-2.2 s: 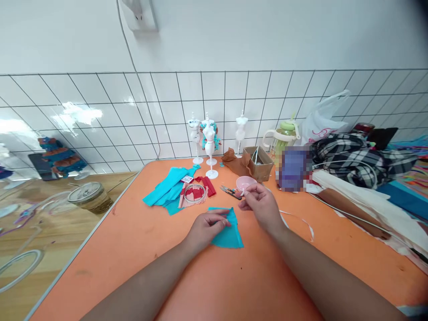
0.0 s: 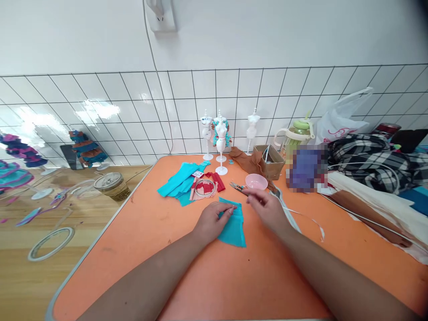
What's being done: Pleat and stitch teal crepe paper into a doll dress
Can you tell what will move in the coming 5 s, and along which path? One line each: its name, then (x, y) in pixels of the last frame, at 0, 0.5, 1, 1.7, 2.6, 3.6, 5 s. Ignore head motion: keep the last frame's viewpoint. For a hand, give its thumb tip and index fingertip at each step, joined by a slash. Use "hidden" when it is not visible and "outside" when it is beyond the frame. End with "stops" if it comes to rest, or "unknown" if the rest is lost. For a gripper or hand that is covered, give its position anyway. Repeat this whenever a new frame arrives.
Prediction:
left hand: (232, 210)/(237, 209) (237, 212)/(240, 212) (235, 211)/(239, 210) (238, 219)/(239, 216) (234, 219)/(234, 219) (238, 223)/(237, 223) (239, 221)/(239, 222)
right hand: (250, 193)/(243, 189) (240, 209)/(238, 208) (241, 210)/(236, 210) (246, 212)/(241, 214) (249, 218)/(240, 206) (246, 219)/(240, 210) (242, 221)/(242, 222)

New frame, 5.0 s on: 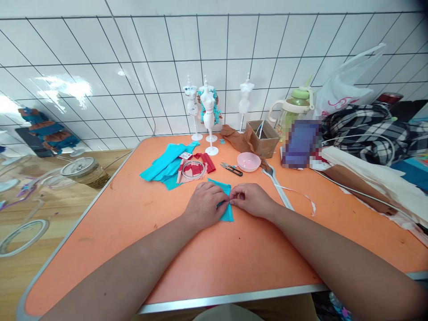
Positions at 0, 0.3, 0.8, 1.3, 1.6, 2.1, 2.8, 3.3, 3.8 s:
left hand: (228, 202)/(228, 203) (226, 202)/(227, 203) (227, 203)/(227, 202) (224, 201)/(222, 202) (223, 200)/(216, 200) (214, 198)/(209, 198) (229, 211)/(230, 208) (227, 205)/(227, 205) (229, 205)/(228, 203)
right hand: (232, 202)/(231, 203) (233, 201)/(228, 197) (235, 201)/(233, 203) (239, 200)/(238, 202) (240, 198)/(241, 200) (239, 199)/(240, 199) (238, 198)/(240, 194) (238, 191)/(236, 188) (238, 201)/(234, 200)

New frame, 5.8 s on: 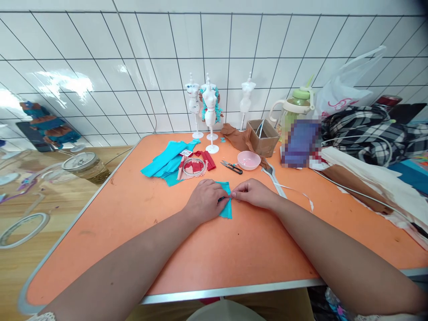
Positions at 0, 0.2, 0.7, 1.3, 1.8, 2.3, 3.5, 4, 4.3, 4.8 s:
pleated teal crepe paper piece: (225, 202) (227, 202) (227, 202) (225, 204) (221, 200) (215, 198) (218, 193) stops
left hand: (229, 200)/(227, 199) (229, 200)/(228, 200) (227, 199)/(228, 201) (228, 201)/(225, 200) (217, 198)/(213, 200) (210, 204)/(203, 188) (210, 199)/(209, 202) stops
right hand: (231, 195)/(236, 201) (232, 195)/(237, 201) (232, 194)/(230, 197) (235, 199)/(234, 200) (233, 202)/(234, 199) (228, 205)/(234, 199) (234, 197)/(232, 200) (233, 195)/(233, 196) (230, 198)/(230, 197) (236, 200)/(237, 201)

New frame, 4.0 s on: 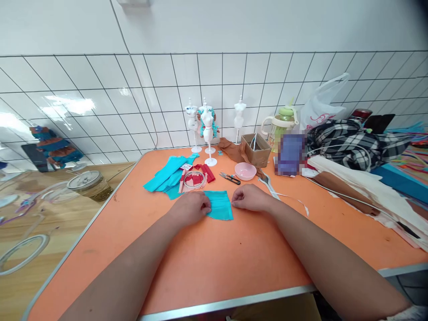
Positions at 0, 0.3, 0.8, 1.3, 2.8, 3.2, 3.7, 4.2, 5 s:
long white tape strip: (298, 200) (298, 200) (298, 200) (298, 200) (298, 200) (295, 202) (294, 199) (244, 198) hidden
left hand: (209, 209)/(208, 211) (209, 210)/(208, 211) (210, 209)/(208, 212) (210, 209)/(209, 212) (212, 199)/(210, 196) (214, 195)/(215, 190) (217, 197)/(218, 196) (225, 204)/(229, 200) (221, 207)/(222, 209)
right hand: (233, 205)/(233, 206) (230, 208)/(230, 207) (236, 210)/(238, 211) (233, 211)/(236, 212) (272, 178)/(279, 184) (274, 182)/(282, 194) (273, 193)/(276, 194) (236, 198)/(233, 195) (229, 204)/(229, 207)

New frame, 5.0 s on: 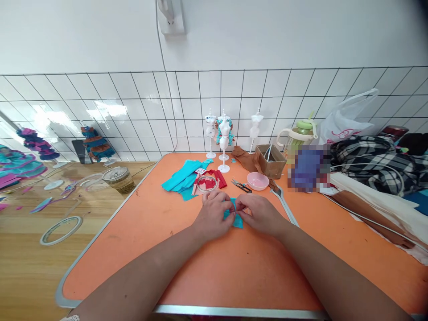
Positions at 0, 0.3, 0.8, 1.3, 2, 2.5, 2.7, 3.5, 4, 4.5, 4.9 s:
long white tape strip: hidden hidden (302, 213) (315, 212) (314, 212) stops
left hand: (232, 212)/(233, 215) (231, 205)/(233, 211) (231, 202)/(234, 202) (235, 205)/(236, 205) (236, 206)/(237, 207) (234, 204)/(234, 204) (235, 205)/(234, 205) (234, 205)/(233, 206) (235, 204)/(234, 205) (234, 203)/(234, 202) (232, 202)/(231, 201)
right hand: (241, 211)/(240, 214) (241, 210)/(243, 221) (285, 202)/(286, 195) (282, 205)/(289, 201) (276, 193)/(276, 190) (240, 205)/(237, 204) (241, 203)/(238, 206) (237, 204)/(235, 205) (239, 204)/(237, 205) (239, 203)/(231, 198) (236, 207)/(228, 197)

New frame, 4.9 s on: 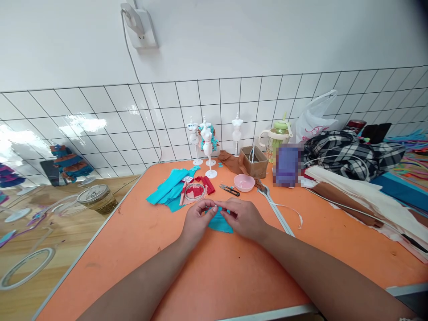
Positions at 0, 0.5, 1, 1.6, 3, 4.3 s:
small white tape piece: (217, 205) (217, 204) (215, 203) (219, 203) (254, 149) hidden
right hand: (224, 212)/(214, 203) (225, 213)/(214, 200) (224, 214)/(213, 200) (225, 208)/(220, 203) (257, 150)/(254, 148) (231, 204)/(225, 199)

